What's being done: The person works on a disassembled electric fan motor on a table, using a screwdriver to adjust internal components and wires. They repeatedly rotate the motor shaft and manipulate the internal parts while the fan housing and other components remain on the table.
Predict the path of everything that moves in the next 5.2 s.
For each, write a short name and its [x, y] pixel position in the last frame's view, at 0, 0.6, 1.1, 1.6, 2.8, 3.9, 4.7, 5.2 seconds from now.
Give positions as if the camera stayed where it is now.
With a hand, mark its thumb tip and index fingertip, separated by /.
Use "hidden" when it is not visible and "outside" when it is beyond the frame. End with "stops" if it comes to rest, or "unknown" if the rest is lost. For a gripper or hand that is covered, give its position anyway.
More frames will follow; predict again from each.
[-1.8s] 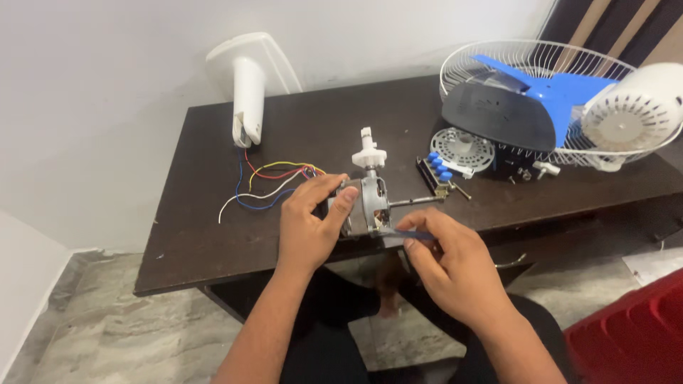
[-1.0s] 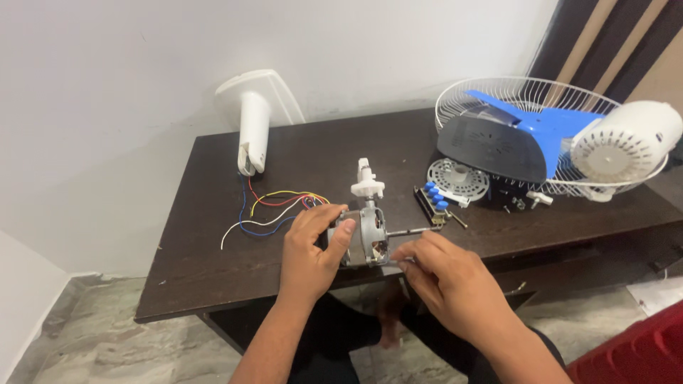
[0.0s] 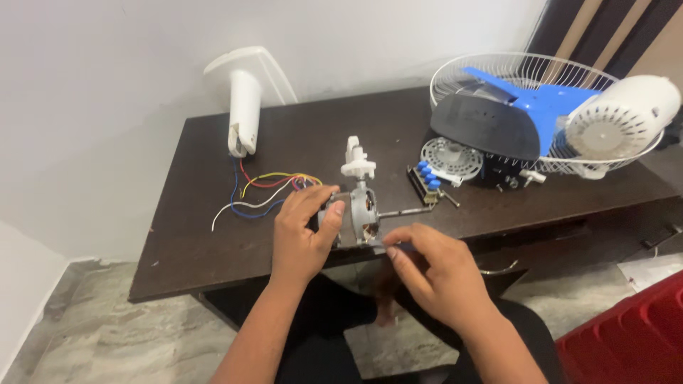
small blue screwdriver tool: [384, 246] [383, 246] [397, 245] [384, 246] [375, 250] [368, 251] [373, 250] [376, 249]
right hand: [394, 253]/[392, 239] [392, 248]/[389, 243] [388, 251]/[390, 248] [390, 247]/[391, 247] [384, 257]/[378, 245] [377, 257]/[378, 258] [391, 263]/[377, 247] [389, 257]/[385, 247]

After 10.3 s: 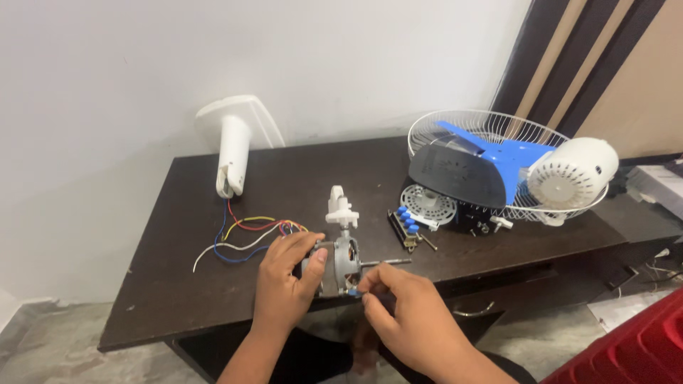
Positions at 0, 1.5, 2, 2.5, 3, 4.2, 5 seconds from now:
right hand: [366, 299]/[366, 294] [368, 295]/[367, 291] [362, 303]/[350, 287] [358, 291]/[356, 291] [363, 293]/[354, 285] [367, 294]/[365, 284] [361, 293]/[354, 300]

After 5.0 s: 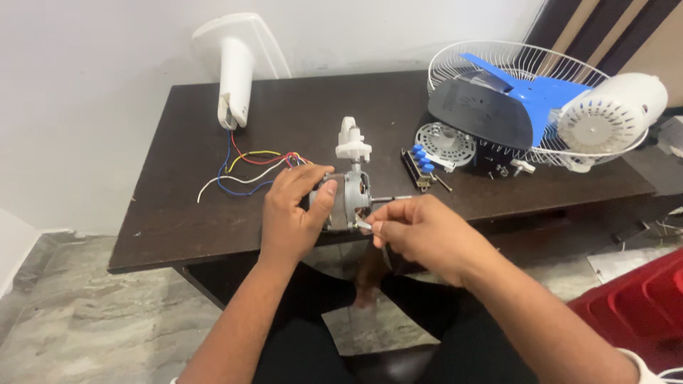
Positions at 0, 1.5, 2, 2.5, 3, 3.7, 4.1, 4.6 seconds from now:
small blue screwdriver tool: [368, 226] [375, 233] [375, 227] [388, 228] [364, 225] [384, 232] [366, 226] [379, 231]
right hand: [374, 231]/[366, 238] [387, 231]/[378, 227] [389, 228]/[380, 226] [378, 237]/[376, 226] [374, 225]/[369, 229] [372, 240]/[372, 228] [372, 231]/[371, 224] [374, 238]/[371, 234]

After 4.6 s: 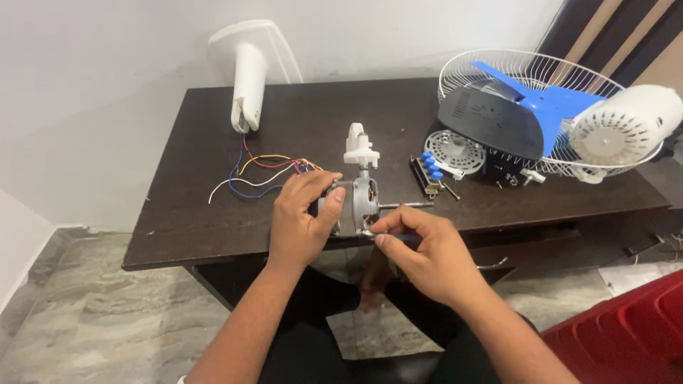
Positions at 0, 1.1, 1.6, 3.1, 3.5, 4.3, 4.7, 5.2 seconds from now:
gray fan motor with shaft and wires: [355, 206] [354, 207] [355, 210] [356, 201] [356, 205] [358, 201] [367, 197] [358, 194]
small blue screwdriver tool: [386, 236] [374, 234] [368, 235] [365, 233] [370, 237] [408, 186] [390, 203] [392, 199]
left hand: [340, 195]/[336, 179] [341, 193]/[337, 178] [342, 194]/[338, 177] [344, 194]/[339, 173] [344, 192]/[339, 174] [351, 183]/[340, 166] [380, 227]/[354, 149] [373, 223]/[358, 159]
right hand: [380, 242]/[378, 238] [376, 236]/[375, 230] [369, 235]/[370, 241] [371, 230]/[365, 241] [374, 240]/[369, 253] [411, 195]/[406, 183] [398, 212]/[393, 200] [400, 208]/[395, 199]

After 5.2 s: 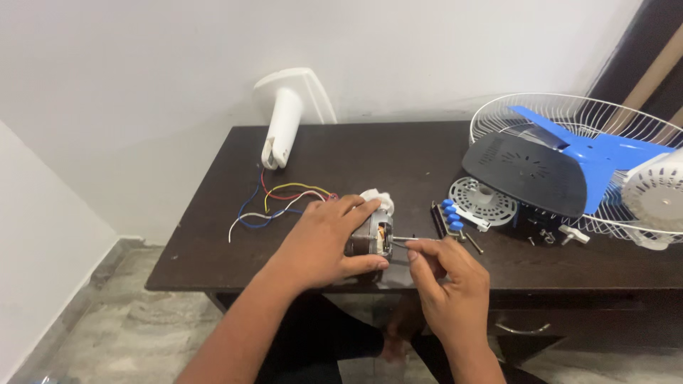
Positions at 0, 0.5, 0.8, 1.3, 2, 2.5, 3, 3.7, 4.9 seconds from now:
gray fan motor with shaft and wires: [371, 237] [370, 246] [371, 244] [369, 244] [368, 244] [368, 244] [371, 251] stops
small blue screwdriver tool: [406, 245] [391, 260] [396, 262] [393, 261] [392, 265] [385, 268] [377, 290] stops
left hand: [384, 269]/[375, 202] [373, 282]/[372, 212] [373, 284]/[374, 214] [374, 284]/[375, 208] [374, 284]/[370, 210] [374, 285]/[372, 210] [370, 284]/[378, 223] [369, 286]/[375, 223] [367, 290]/[372, 228]
right hand: [413, 256]/[409, 246] [393, 264]/[392, 254] [405, 274]/[399, 258] [402, 272]/[397, 259] [401, 274]/[395, 260] [394, 278]/[393, 270] [387, 287]/[378, 296] [380, 294]/[379, 288] [386, 306]/[380, 288]

